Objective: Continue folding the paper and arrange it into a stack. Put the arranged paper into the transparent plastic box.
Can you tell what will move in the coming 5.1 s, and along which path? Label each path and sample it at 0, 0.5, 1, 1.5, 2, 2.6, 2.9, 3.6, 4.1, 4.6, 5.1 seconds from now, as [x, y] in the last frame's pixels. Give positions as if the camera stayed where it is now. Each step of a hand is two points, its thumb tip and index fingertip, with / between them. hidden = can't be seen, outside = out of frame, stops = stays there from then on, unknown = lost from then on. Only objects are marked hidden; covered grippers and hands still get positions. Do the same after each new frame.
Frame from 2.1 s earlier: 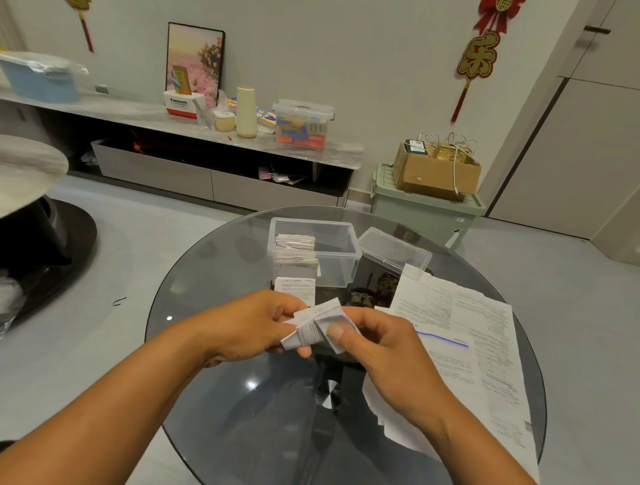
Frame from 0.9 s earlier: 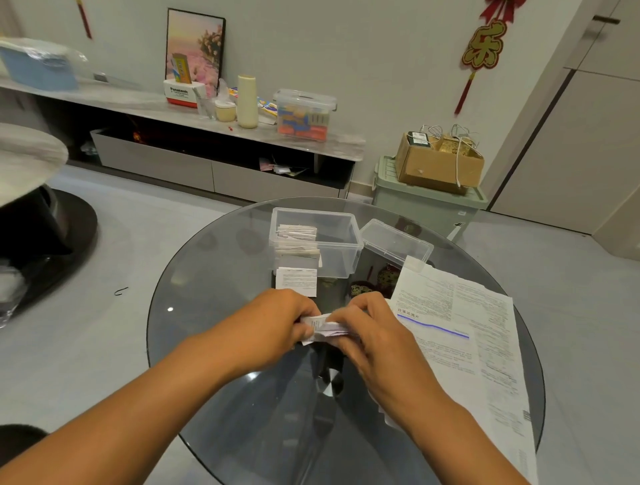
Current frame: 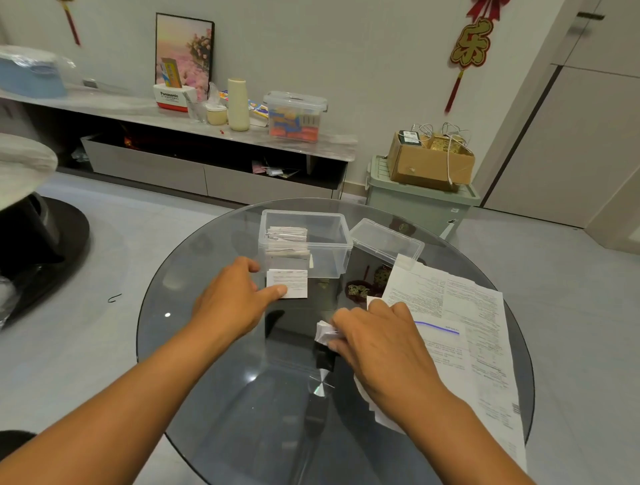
bundle of folded white leaflets: [328, 333] [336, 320] [325, 324] [361, 279] [364, 256] [352, 263] [334, 274] [322, 294] [327, 287] hidden hidden
small folded printed leaflet: [287, 283] [321, 309] hidden hidden hidden hidden hidden hidden hidden hidden hidden
transparent plastic box: [305, 244] [305, 244] [305, 244] [306, 246] [330, 320] [332, 314] [329, 318] [319, 316] [317, 308] [308, 277] [304, 251]
left hand: [285, 283]/[261, 271] [315, 323]/[314, 324] [318, 336]/[330, 291] [280, 260]/[297, 244] [322, 354]/[331, 297] [327, 352]/[331, 301] [314, 351]/[321, 307] [308, 339]/[304, 301] [308, 329]/[317, 295] [297, 307]/[312, 268] [308, 290]/[317, 229]
right hand: [325, 329]/[339, 334] [330, 328]/[336, 330] [317, 326]/[319, 310] [350, 289]/[363, 289] [363, 268]/[363, 256] [354, 272]/[359, 274] [338, 275]/[349, 285] [323, 289]/[325, 294] [343, 293]/[342, 286] [341, 252]/[329, 246] [389, 343]/[392, 316]

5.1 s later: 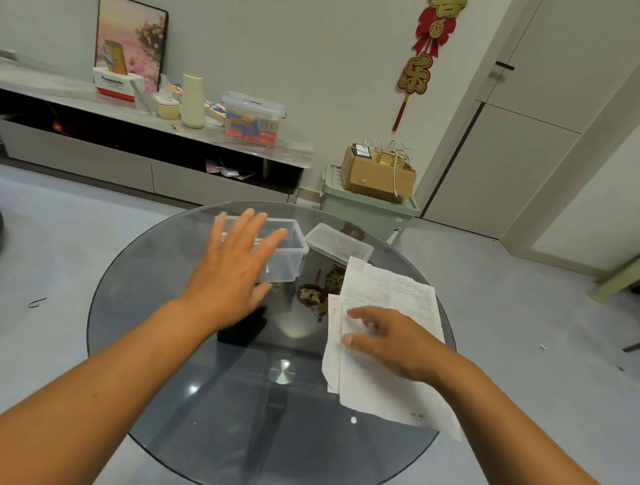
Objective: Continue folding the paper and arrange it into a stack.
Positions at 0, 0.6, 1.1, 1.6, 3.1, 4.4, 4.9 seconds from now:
leaflet with blue stripe: [378, 361] [381, 359] [368, 336] [358, 332] [338, 325] [291, 298] [288, 299]
large creased printed leaflet: [393, 305] [393, 305] [393, 305] [393, 305] [393, 305] [393, 305] [400, 324]
left hand: [269, 288]/[280, 230] [344, 335]/[367, 315] [332, 341]/[331, 337] [336, 349]/[319, 300] [319, 312]/[321, 325] [301, 326]/[293, 288] [324, 358]/[367, 332]
right hand: [343, 333]/[346, 310] [375, 328]/[352, 305] [381, 380]/[363, 335] [349, 354]/[378, 329] [324, 331]/[332, 338] [332, 398]/[320, 348] [350, 370]/[329, 331]

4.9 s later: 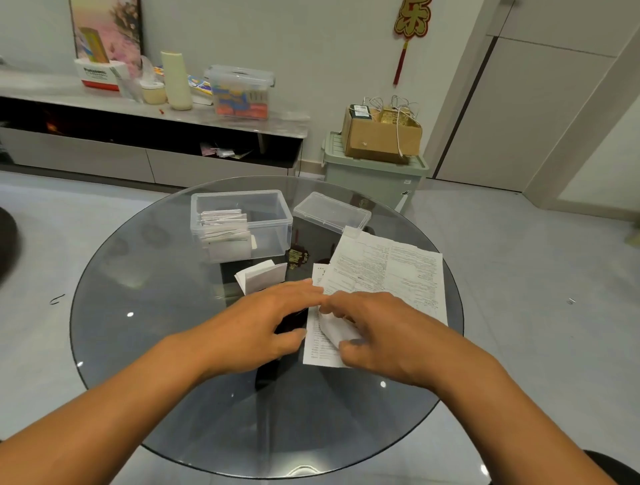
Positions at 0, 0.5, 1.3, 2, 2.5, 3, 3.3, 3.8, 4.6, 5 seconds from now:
large creased printed leaflet: [382, 290] [374, 327] [344, 279] [345, 291] [320, 282] [319, 290] [318, 289] [327, 296] [312, 300] [317, 287]
narrow printed leaflet: [318, 345] [318, 345] [318, 345] [318, 345] [318, 345] [318, 345] [318, 345] [318, 345] [318, 345] [315, 359]
left hand: [311, 332]/[349, 301] [322, 329]/[335, 315] [295, 290]/[286, 245] [332, 333]/[350, 307] [313, 318]/[327, 279] [325, 347]/[337, 304] [315, 316]/[320, 311] [306, 309]/[302, 241] [324, 325]/[325, 255] [311, 313]/[325, 296]
right hand: [339, 342]/[315, 304] [353, 321]/[336, 275] [388, 286]/[381, 301] [395, 255]/[407, 241] [336, 317]/[323, 311] [327, 329]/[315, 316] [340, 310]/[338, 299] [338, 307]/[341, 291] [323, 320]/[308, 306] [340, 315]/[337, 297]

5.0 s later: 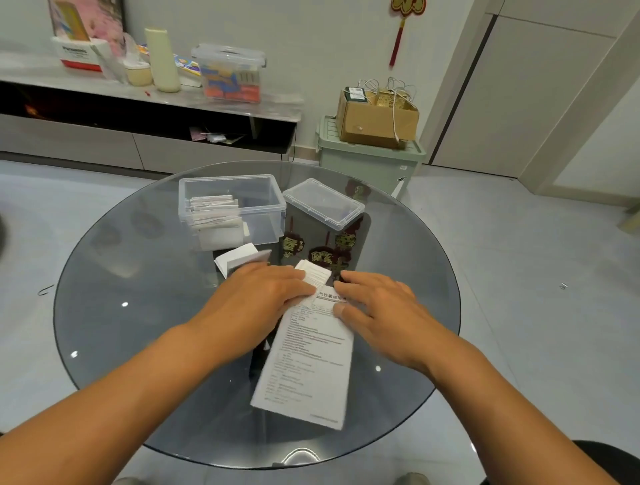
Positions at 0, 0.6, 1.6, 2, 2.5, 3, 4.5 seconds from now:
large creased printed leaflet: [312, 275] [291, 256] [284, 263] stops
narrow printed leaflet: [310, 350] [315, 331] [318, 333] [328, 350] [342, 366] [369, 413] [361, 361]
left hand: [307, 301]/[321, 283] [284, 287]/[297, 266] [315, 303]/[319, 276] [334, 325]/[325, 290] [333, 326]/[332, 328] [331, 381]/[345, 354] [347, 374]/[342, 322]
right hand: [336, 303]/[333, 284] [341, 301]/[349, 271] [360, 281]/[352, 261] [333, 336]/[331, 299] [363, 416]/[339, 333] [378, 450]/[355, 349] [358, 332]/[361, 317]

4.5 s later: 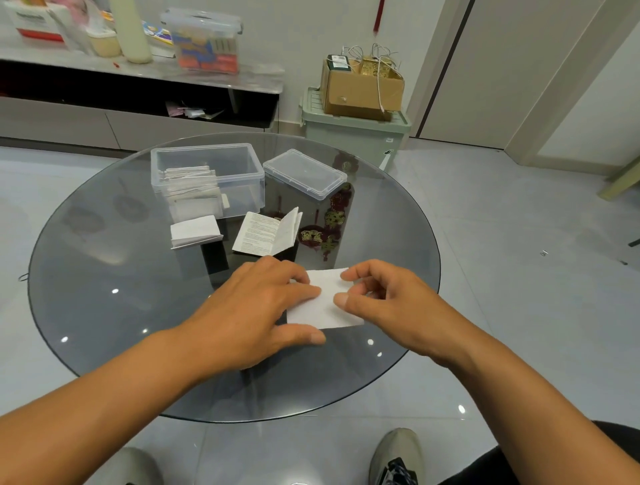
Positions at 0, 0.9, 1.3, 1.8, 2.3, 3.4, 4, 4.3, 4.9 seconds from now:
leaflet with blue stripe: [195, 232] [195, 232] [195, 232] [195, 232] [195, 232] [195, 232] [203, 240] [197, 232] [228, 255]
large creased printed leaflet: [267, 233] [267, 233] [267, 233] [267, 233] [279, 232] [263, 255] [276, 250] [275, 250] [273, 242]
narrow printed leaflet: [324, 299] [320, 290] [327, 292] [304, 287] [323, 252] [280, 255] [277, 253] [275, 253] [275, 245]
left hand: [327, 332]/[324, 287] [301, 288]/[309, 257] [306, 290]/[310, 280] [301, 278]/[304, 266] [309, 268]/[280, 212] [273, 281]/[271, 246] [209, 263]/[200, 232] [214, 268]/[204, 225] [219, 264]/[222, 240]
right hand: [338, 293]/[341, 280] [321, 293]/[343, 269] [323, 291]/[336, 273] [297, 266]/[297, 255] [322, 242]/[329, 243] [262, 274]/[280, 268] [278, 252]/[286, 253] [276, 253]/[287, 257] [271, 243]/[280, 252]

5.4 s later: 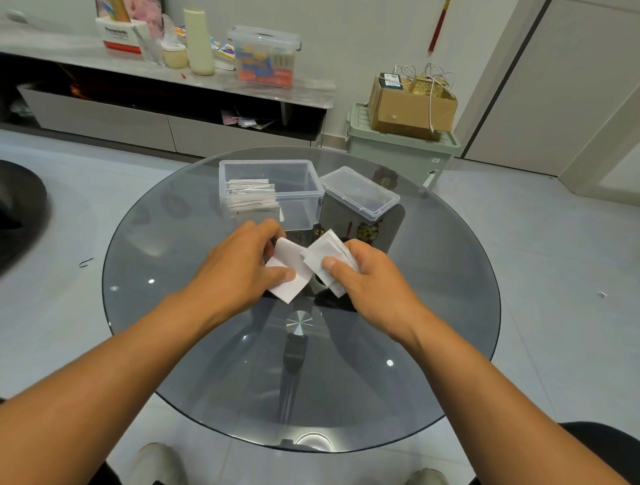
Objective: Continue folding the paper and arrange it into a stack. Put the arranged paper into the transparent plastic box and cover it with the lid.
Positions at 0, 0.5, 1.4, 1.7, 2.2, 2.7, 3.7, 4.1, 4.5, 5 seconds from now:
transparent plastic box: [271, 196] [271, 196] [271, 196] [276, 195] [301, 242] [310, 249] [307, 252] [307, 249] [308, 246] [311, 238]
leaflet with blue stripe: [289, 270] [296, 282] [309, 268] [318, 273] [386, 203] [356, 214] hidden hidden hidden hidden
large creased printed leaflet: [330, 259] [328, 262] [311, 268] [318, 272] [386, 199] [353, 211] hidden hidden hidden hidden
narrow printed leaflet: [332, 263] [328, 264] [311, 268] [318, 272] [386, 202] [355, 213] hidden hidden hidden hidden
left hand: [293, 271]/[283, 252] [277, 279]/[296, 268] [309, 279]/[319, 266] [257, 214]/[263, 175] [269, 254]/[283, 246] [308, 304]/[303, 226] [296, 283]/[300, 255] [269, 222]/[289, 196] [266, 222]/[289, 202] [275, 215]/[291, 199]
right hand: [327, 255]/[332, 266] [324, 248]/[320, 257] [316, 267]/[317, 255] [347, 290]/[338, 283] [384, 197]/[389, 203] [356, 220]/[359, 231] [312, 229]/[312, 235] [322, 226]/[318, 237] [331, 215]/[324, 218] [329, 185]/[327, 200]

